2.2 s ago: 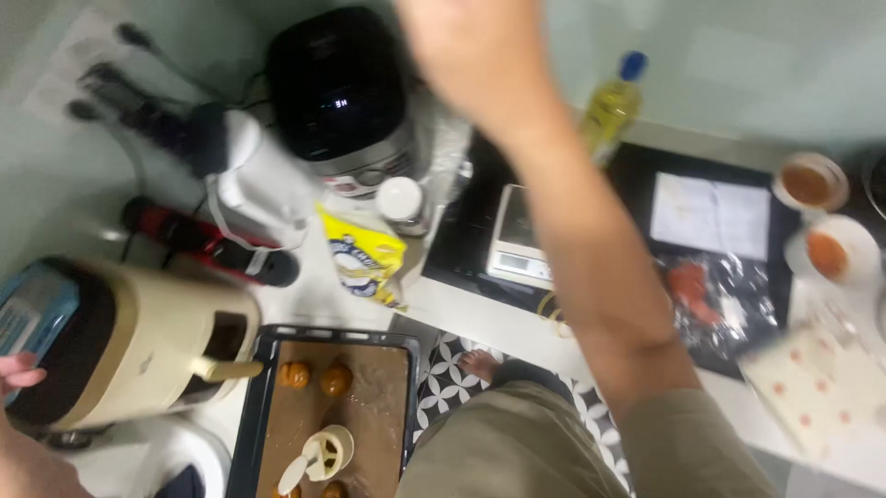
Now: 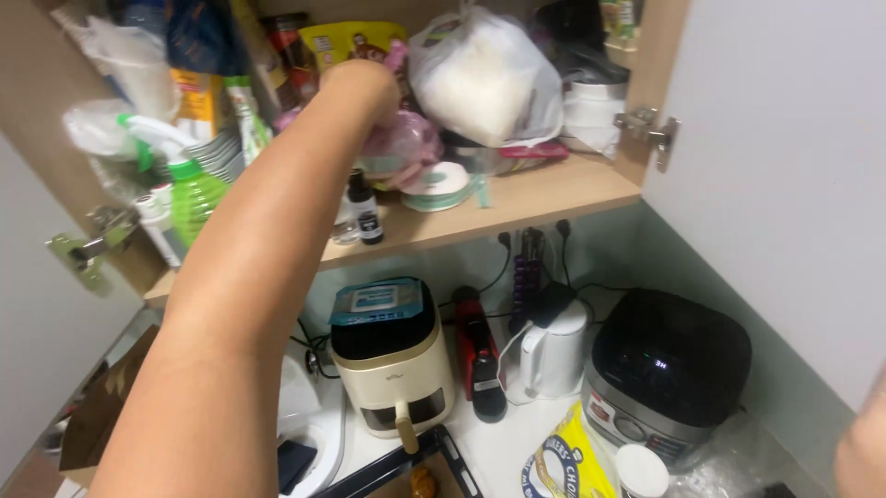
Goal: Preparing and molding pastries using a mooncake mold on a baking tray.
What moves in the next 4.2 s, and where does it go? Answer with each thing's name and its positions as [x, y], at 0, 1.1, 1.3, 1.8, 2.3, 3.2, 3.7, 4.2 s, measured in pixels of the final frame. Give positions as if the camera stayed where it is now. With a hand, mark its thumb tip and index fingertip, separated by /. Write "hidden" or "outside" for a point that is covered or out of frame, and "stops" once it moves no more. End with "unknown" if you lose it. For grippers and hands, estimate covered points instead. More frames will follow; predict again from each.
pink plastic bag of mold parts: [395, 145] [446, 259] [460, 288] outside outside outside outside outside
white cabinet door: [782, 208] [836, 238] [707, 297] hidden hidden outside hidden hidden
left hand: [378, 112]/[378, 90] [397, 234]/[410, 214] [430, 479]/[466, 461] outside outside outside outside outside
right hand: [878, 391]/[872, 359] outside [786, 447]/[852, 397] outside unknown

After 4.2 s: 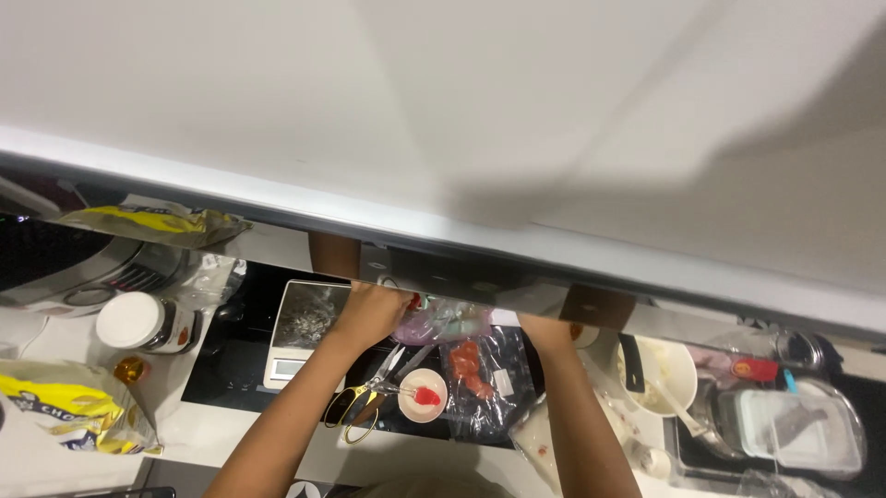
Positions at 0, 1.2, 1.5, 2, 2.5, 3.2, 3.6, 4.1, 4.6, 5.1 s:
pink plastic bag of mold parts: [443, 320] [377, 349] [377, 349] [440, 300] [441, 301] [449, 298] [435, 296] stops
yellowish scalloped stamp disc: hidden [383, 460] [393, 437] [416, 267] [431, 256] stops
white scalloped stamp disc: hidden hidden hidden hidden hidden hidden hidden hidden [417, 287] [444, 299]
left hand: [401, 306]/[408, 303] outside/[313, 438] [352, 465]/[334, 404] [407, 271]/[405, 258] [413, 295]/[419, 279] [443, 352]/[436, 343] [417, 344]/[412, 333] [415, 333]/[408, 324] [408, 310]/[405, 282] [415, 312]/[410, 279]
right hand: [522, 283]/[524, 281] [408, 496]/[432, 412] [429, 455]/[446, 377] [460, 333]/[465, 314] [468, 307]/[462, 293] [478, 305]/[470, 295] [443, 323]/[427, 279] [442, 329]/[428, 310] [417, 301]/[424, 284] [465, 319]/[457, 304]

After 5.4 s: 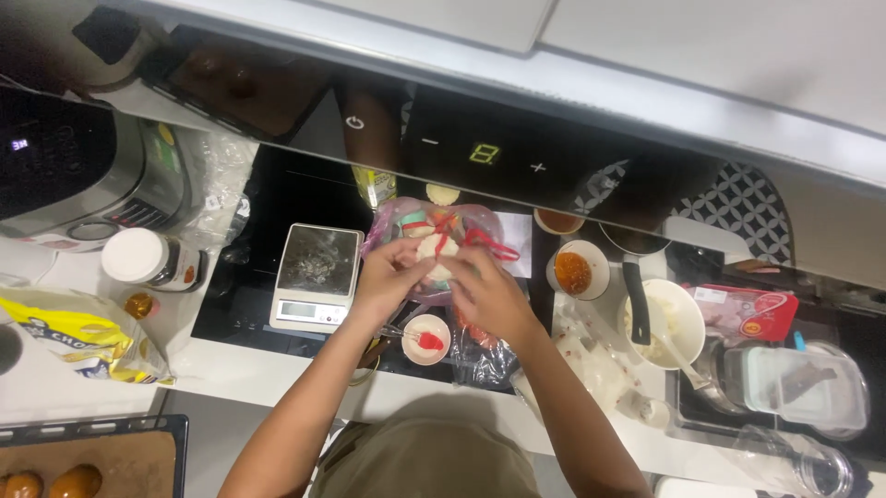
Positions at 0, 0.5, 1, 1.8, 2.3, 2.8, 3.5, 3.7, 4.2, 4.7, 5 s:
white scalloped stamp disc: [436, 253] [426, 276] [428, 324] [451, 267] [444, 248] hidden hidden hidden hidden hidden hidden
cream scalloped stamp disc: hidden hidden [407, 260] [424, 227] [423, 215] [383, 233] [331, 342] [340, 375] [334, 396] [406, 347] [414, 356]
cream mooncake press with plunger: outside outside outside outside outside outside outside outside outside [337, 388] [391, 388]
left hand: [431, 265]/[432, 245] [405, 300]/[403, 262] [387, 352]/[390, 317] [422, 233]/[425, 222] [422, 229]/[416, 207] [397, 256]/[373, 206] [345, 381]/[265, 336] [262, 432]/[163, 427] outside [232, 424]/[250, 438] [332, 446]/[318, 459]
right hand: [452, 286]/[442, 259] [473, 269]/[456, 253] [439, 341]/[428, 299] [454, 268]/[452, 247] [444, 250]/[445, 231] [428, 192]/[430, 178] [357, 284]/[339, 292] [338, 380]/[320, 360] [333, 383]/[320, 368] [396, 320]/[357, 310] [438, 321]/[355, 321]

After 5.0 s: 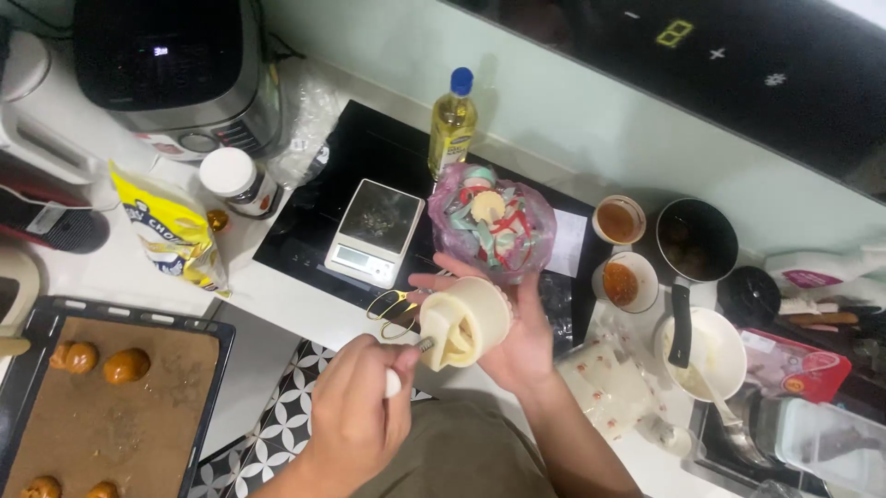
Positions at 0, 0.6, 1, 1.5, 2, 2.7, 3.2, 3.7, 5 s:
cream scalloped stamp disc: [482, 303] [518, 320] [517, 323] [515, 328] hidden hidden hidden hidden hidden
cream mooncake press with plunger: [464, 321] [473, 320] [460, 350] [475, 330] [530, 301] [515, 302] [523, 300] [529, 298] [532, 255]
left hand: [411, 352]/[399, 359] [364, 313]/[389, 331] [367, 316]/[399, 335] [393, 311]/[415, 331] [453, 411]/[457, 366] [475, 428]/[466, 383] [493, 414]/[492, 388] [499, 377]/[472, 361] [498, 296]/[472, 283]
right hand: [523, 268]/[439, 256] [541, 297]/[509, 229] [510, 363]/[511, 258] [445, 392]/[488, 327] [595, 284]/[520, 253] [562, 271]/[503, 259] [571, 269]/[504, 263] [576, 266]/[518, 255] [569, 235]/[524, 225]

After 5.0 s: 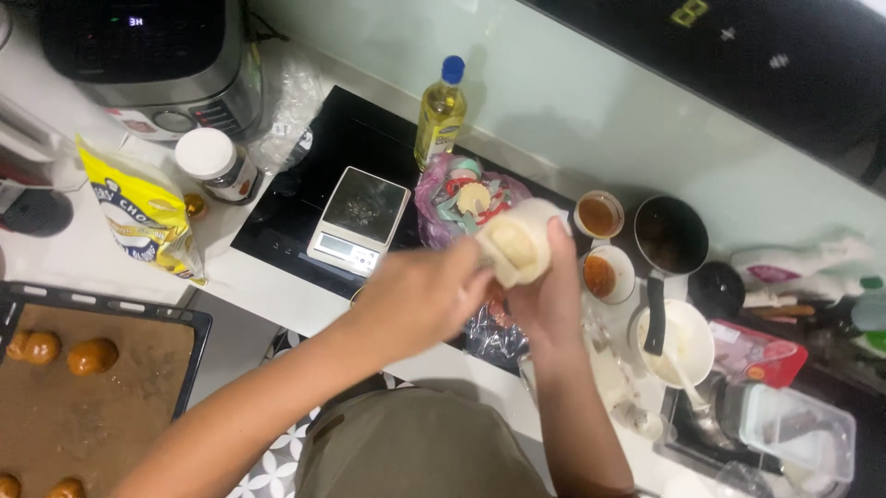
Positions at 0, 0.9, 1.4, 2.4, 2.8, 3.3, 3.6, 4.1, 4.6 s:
cream scalloped stamp disc: hidden [525, 317] [503, 312] [529, 313] [535, 321] [527, 335] [535, 324] [532, 312] [520, 316]
cream mooncake press with plunger: [521, 242] [523, 320] [503, 312] [527, 314] [533, 322] [526, 335] [533, 324] [532, 313] [518, 317]
red silicone pastry brush: hidden [455, 297] [506, 293] [560, 285] [567, 291] [572, 312] [552, 293] [452, 305] [544, 286]
left hand: [490, 282]/[463, 269] [443, 307]/[440, 299] [468, 303]/[469, 290] [512, 361]/[539, 320] [521, 363]/[547, 324] [523, 375]/[551, 338] [502, 336]/[513, 311] [438, 300]/[435, 294] [503, 313]/[505, 290]
right hand: [558, 222]/[513, 213] [517, 350]/[535, 289] [488, 341]/[512, 281] [496, 350]/[528, 272] [505, 356]/[533, 276] [512, 375]/[512, 287] [523, 368]/[519, 288] [524, 345]/[543, 280] [498, 346]/[516, 276]

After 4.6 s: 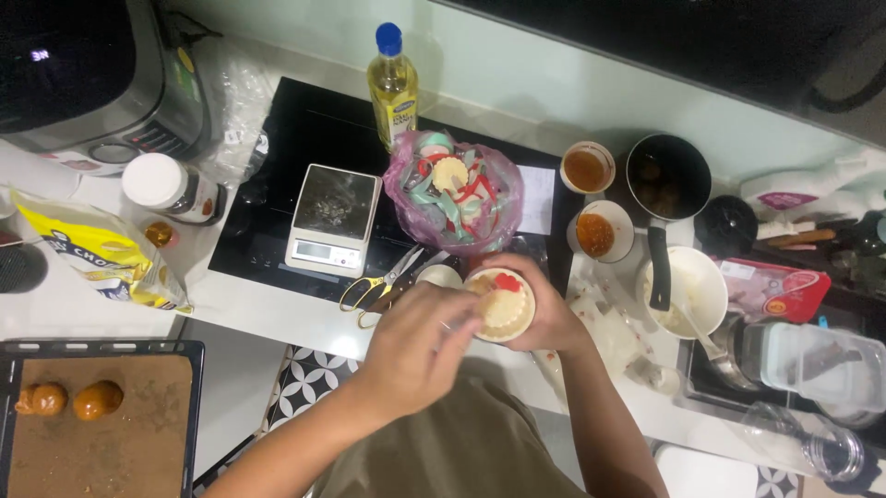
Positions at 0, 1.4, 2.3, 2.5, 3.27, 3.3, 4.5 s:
cream scalloped stamp disc: [501, 304] [503, 327] [511, 338] [508, 338] [506, 337] [507, 337] [520, 334]
cream mooncake press with plunger: [500, 306] [501, 328] [510, 340] [507, 339] [506, 338] [507, 338] [513, 337]
red silicone pastry brush: [507, 284] [515, 309] [530, 322] [526, 328] [526, 340] [531, 344] [515, 352]
left hand: [467, 318]/[466, 293] [490, 404]/[506, 365] [495, 405]/[508, 362] [502, 408]/[511, 361] [530, 426]/[525, 387] [532, 427]/[527, 388] [495, 373]/[500, 348]
right hand: [483, 338]/[491, 263] [499, 373]/[478, 286] [503, 377]/[480, 293] [497, 371]/[479, 292] [493, 368]/[482, 290] [492, 366]/[483, 290] [487, 375]/[484, 288]

